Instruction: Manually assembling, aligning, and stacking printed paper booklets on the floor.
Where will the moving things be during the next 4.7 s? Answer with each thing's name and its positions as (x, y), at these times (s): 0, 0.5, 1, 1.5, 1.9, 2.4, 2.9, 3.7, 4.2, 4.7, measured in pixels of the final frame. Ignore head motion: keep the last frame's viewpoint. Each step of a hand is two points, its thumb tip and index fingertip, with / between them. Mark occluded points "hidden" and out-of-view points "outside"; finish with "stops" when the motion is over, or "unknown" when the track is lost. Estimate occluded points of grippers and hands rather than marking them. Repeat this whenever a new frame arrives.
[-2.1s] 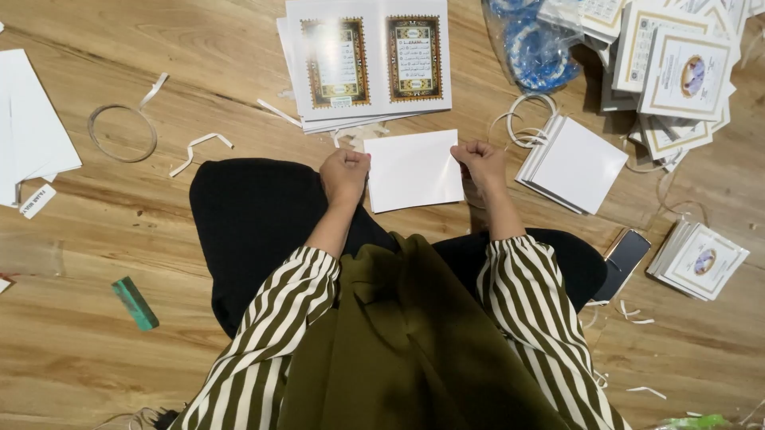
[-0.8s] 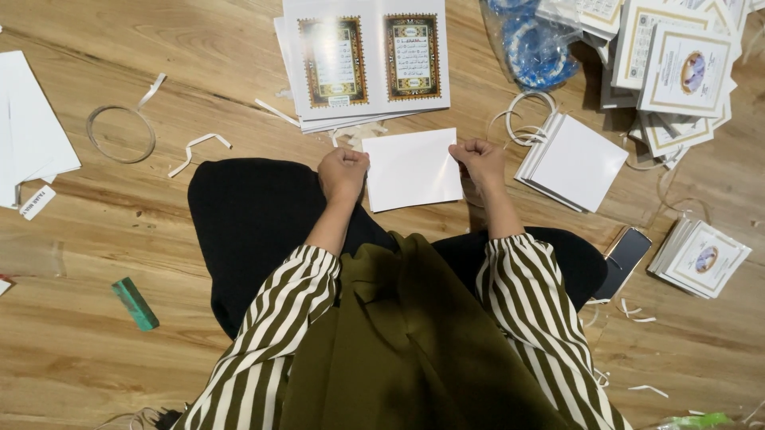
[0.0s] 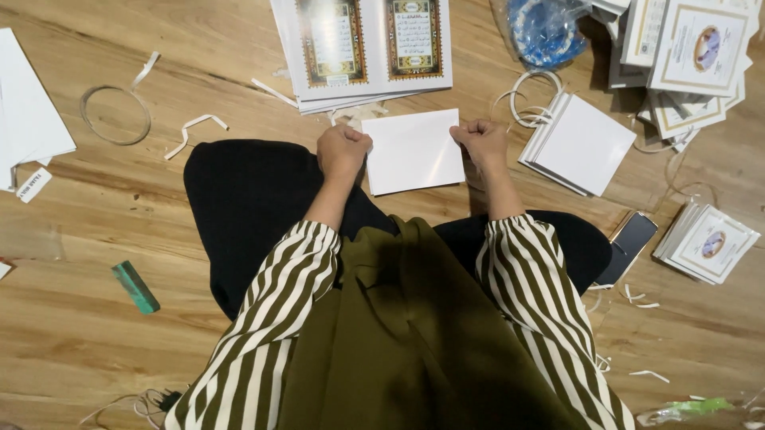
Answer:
white-covered booklet: (414, 152) (414, 151) (413, 145) (405, 131) (397, 124) (398, 121) (407, 115) (406, 122) (400, 115) (394, 130)
left hand: (363, 141)/(360, 139) (364, 138)/(361, 139) (365, 132)/(358, 135) (384, 128)/(393, 107) (367, 121)/(366, 100) (357, 121)/(348, 95) (393, 151)/(395, 103) (397, 166)/(373, 99) (400, 164)/(371, 97) (372, 135)/(349, 110)
right hand: (453, 131)/(462, 134) (454, 130)/(463, 134) (454, 127)/(467, 130) (407, 127)/(394, 102) (417, 123)/(412, 93) (445, 115)/(450, 82) (387, 139)/(406, 96) (375, 152)/(394, 97) (431, 108)/(478, 81) (437, 133)/(459, 114)

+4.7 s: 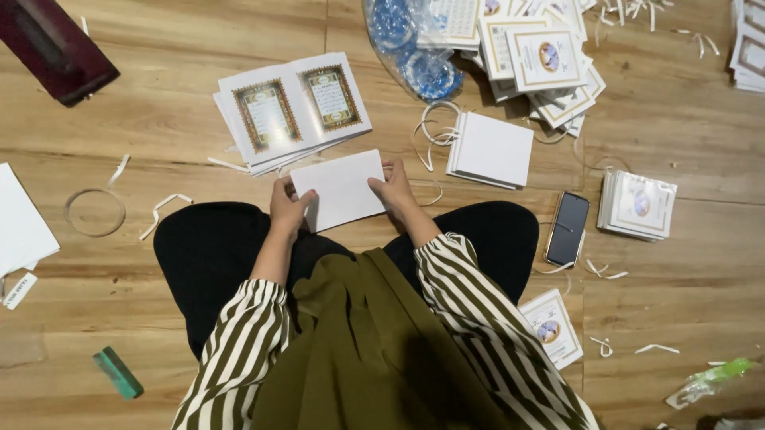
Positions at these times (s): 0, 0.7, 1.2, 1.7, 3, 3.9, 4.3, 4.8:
white-covered booklet: (341, 190) (412, 153) (497, 153) (497, 154) (656, 75) stops
stack of white-covered booklets: (491, 150) (491, 150) (491, 150) (494, 160) (653, 88) stops
gold-bordered printed booklet: (544, 57) (544, 57) (544, 57) (544, 57) (544, 57) (544, 57) (544, 57) (575, 52)
gold-bordered printed booklet: (501, 45) (501, 45) (501, 45) (501, 45) (501, 45) (501, 45) (501, 45) (533, 37)
sheet with two ornate printed panels: (295, 106) (295, 106) (295, 106) (295, 106) (295, 106) (321, 91) (313, 85) (320, 76)
left hand: (316, 191)/(295, 178) (355, 147)/(358, 149) (460, 149)/(450, 147) (473, 148)/(455, 147) (446, 198)/(440, 138) (305, 152)/(295, 119) (294, 138)/(297, 135) (310, 136)/(305, 131)
right hand: (369, 180)/(384, 163) (444, 150)/(455, 140) (528, 161)/(542, 169) (518, 163)/(526, 166) (659, 119)/(647, 123) (364, 213)/(351, 195) (361, 189)/(358, 180) (572, 55)/(547, 70)

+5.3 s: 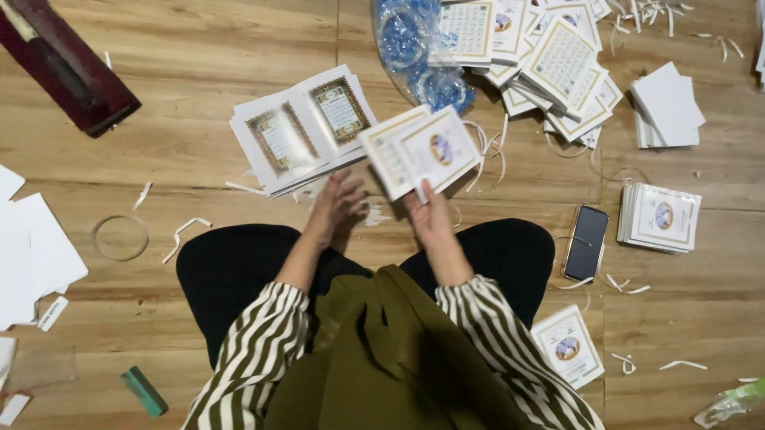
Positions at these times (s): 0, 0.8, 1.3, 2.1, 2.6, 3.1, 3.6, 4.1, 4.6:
gold-bordered printed booklet: (438, 150) (365, 192) (370, 191) (404, 199) (400, 195) (399, 203) (402, 189) (387, 199) (376, 216)
gold-bordered printed booklet: (397, 149) (366, 224) (366, 223) (361, 225) (353, 193) (358, 204) (369, 163) (358, 165) (366, 183)
left hand: (333, 174)/(348, 168) (302, 193)/(324, 198) (349, 202)/(338, 197) (350, 240)/(352, 215) (345, 185)/(343, 183) (332, 141)/(368, 152) (350, 185)/(345, 178) (334, 179)/(328, 172) (354, 222)/(348, 181)
right hand: (427, 182)/(426, 185) (410, 232)/(395, 216) (394, 228)/(379, 195) (416, 186)/(421, 178) (414, 184)/(418, 173) (409, 194)/(414, 187) (416, 189)/(419, 185) (419, 191)/(429, 183) (459, 212)/(474, 191)

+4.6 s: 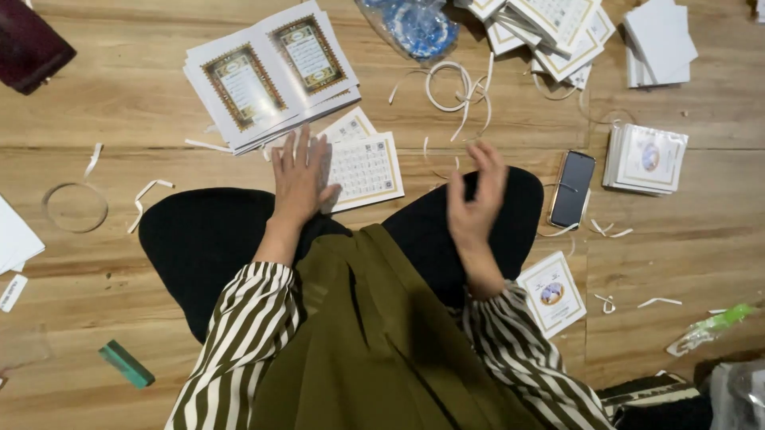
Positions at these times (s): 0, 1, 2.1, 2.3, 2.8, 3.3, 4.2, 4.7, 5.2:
white tape roll: (448, 86) (448, 86) (448, 86) (448, 86) (448, 86) (448, 86) (397, 187) (368, 178) (375, 193)
green rectangular block: (127, 363) (127, 363) (107, 348) (89, 397) (103, 373) (116, 351) stops
left hand: (335, 185)/(323, 138) (350, 194)/(335, 148) (124, 348)/(109, 354) (93, 366)/(50, 389) (195, 152)/(178, 142) (232, 152)/(214, 134) (370, 172)/(372, 160) (363, 175)/(354, 146) (362, 178)/(354, 172)
right hand: (452, 168)/(468, 144) (523, 289)/(539, 278) (321, 212)/(316, 200) (433, 138)/(431, 130) (597, 200)/(621, 188) (575, 103)/(577, 83) (406, 152)/(393, 149) (365, 179)/(358, 159) (370, 180)/(362, 152)

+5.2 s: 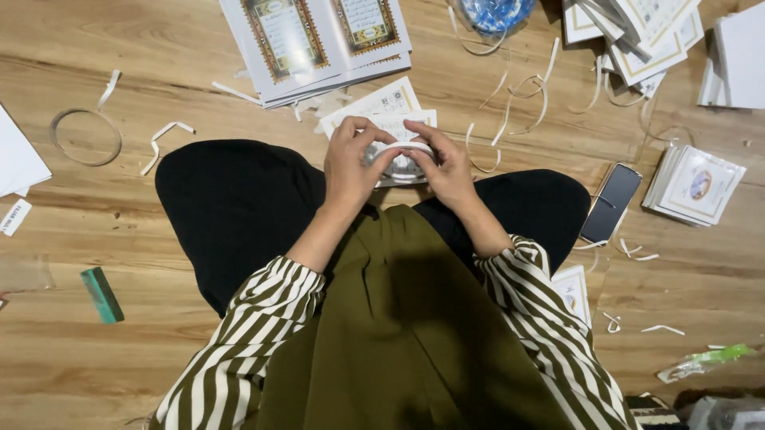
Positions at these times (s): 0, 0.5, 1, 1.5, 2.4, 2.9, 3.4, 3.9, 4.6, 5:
white tape roll: (400, 160) (405, 160) (420, 168) (394, 161) (391, 160) (458, 138) (465, 152) (463, 153) (454, 151) (453, 147)
left hand: (399, 151)/(392, 143) (393, 162)/(392, 155) (339, 133)/(336, 120) (342, 129)/(347, 122) (344, 121)/(345, 119) (344, 124)/(345, 122) (343, 123)/(344, 121) (340, 122)/(341, 119) (430, 148)/(408, 103) (437, 148)/(432, 103)
right hand: (409, 156)/(407, 123) (406, 163)/(402, 147) (397, 142)/(398, 143) (361, 123)/(363, 126) (359, 120)/(361, 123) (431, 117)/(437, 112) (441, 119)/(448, 117) (442, 119)/(449, 118) (438, 115)/(446, 115) (436, 109)/(443, 111)

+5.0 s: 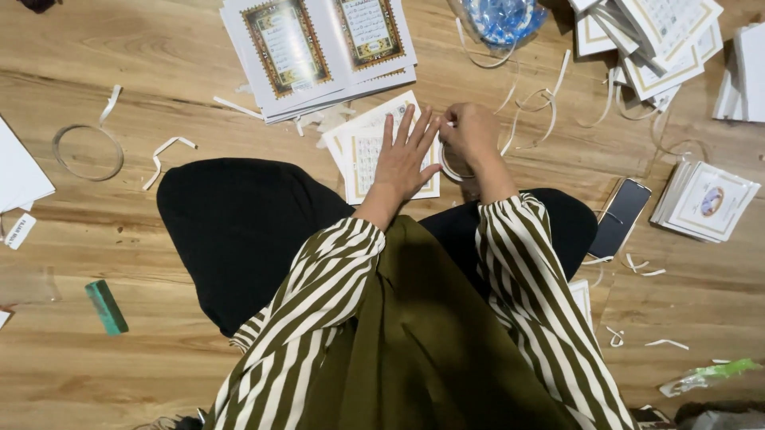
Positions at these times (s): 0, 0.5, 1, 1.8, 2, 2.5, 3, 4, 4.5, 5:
gold-bordered printed booklet: (392, 165) (391, 162) (419, 208) (422, 204) (415, 217) (391, 135) (385, 132) (387, 135) (387, 133) (379, 138)
gold-bordered printed booklet: (369, 124) (369, 124) (369, 124) (369, 124) (369, 124) (383, 150) (386, 138) (390, 139) (389, 137) (379, 146)
gold-bordered printed booklet: (668, 19) (668, 19) (668, 19) (668, 19) (668, 19) (668, 19) (668, 19) outside outside (396, 129)
white tape roll: (459, 159) (523, 146) (516, 115) stops
left hand: (442, 166)/(437, 120) (397, 181)/(386, 123) (428, 239)/(412, 245) (421, 246)/(405, 249) (397, 215)/(390, 209) (321, 119)/(300, 114) (336, 129)/(321, 124) (343, 134)/(326, 123) (340, 136)/(326, 121) (302, 119)/(321, 114)
right hand: (442, 124)/(449, 125) (474, 102)/(530, 70) (512, 138)/(495, 129) (463, 162)/(448, 155) (505, 185)/(439, 160) (426, 113)/(433, 101) (488, 36)/(494, 36) outside/(649, 1) outside (450, 122)/(446, 114)

